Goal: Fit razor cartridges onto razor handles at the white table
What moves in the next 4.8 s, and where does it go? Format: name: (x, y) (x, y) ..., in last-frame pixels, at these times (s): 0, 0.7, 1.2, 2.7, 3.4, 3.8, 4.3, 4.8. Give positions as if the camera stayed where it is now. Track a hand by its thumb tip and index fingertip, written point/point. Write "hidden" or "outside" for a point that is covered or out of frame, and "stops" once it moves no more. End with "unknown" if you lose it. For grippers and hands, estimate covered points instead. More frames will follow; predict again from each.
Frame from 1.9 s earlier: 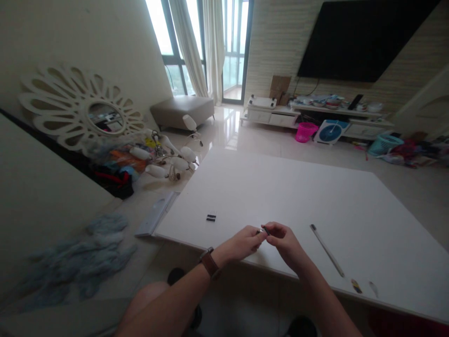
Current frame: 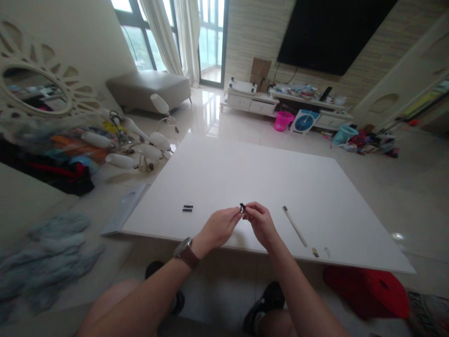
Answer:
black and silver razor handle: (236, 215) (232, 223) stops
left hand: (242, 215)/(242, 222) (239, 206)/(239, 217) (241, 207)/(242, 219) stops
right hand: (245, 209)/(245, 209) (248, 206)/(246, 203) (246, 208)/(245, 204) (248, 210)/(251, 203) stops

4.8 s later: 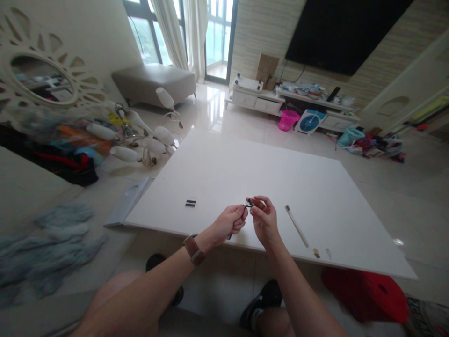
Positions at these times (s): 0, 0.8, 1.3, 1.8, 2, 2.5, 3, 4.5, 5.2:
right hand: (251, 208)/(257, 199) (258, 205)/(256, 199) (255, 208)/(252, 203) (252, 210)/(252, 210) (252, 211)/(252, 210) (251, 214)/(251, 213) (248, 213)/(249, 213) (253, 212)/(252, 200) (253, 212)/(255, 201)

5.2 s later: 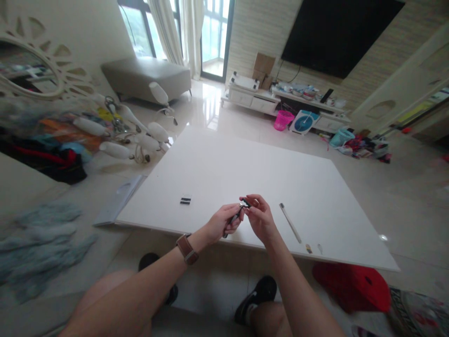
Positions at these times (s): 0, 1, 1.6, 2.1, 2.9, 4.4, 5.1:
black and silver razor handle: (233, 219) (233, 217) (233, 217) (234, 216) (235, 215) (236, 211) (236, 210)

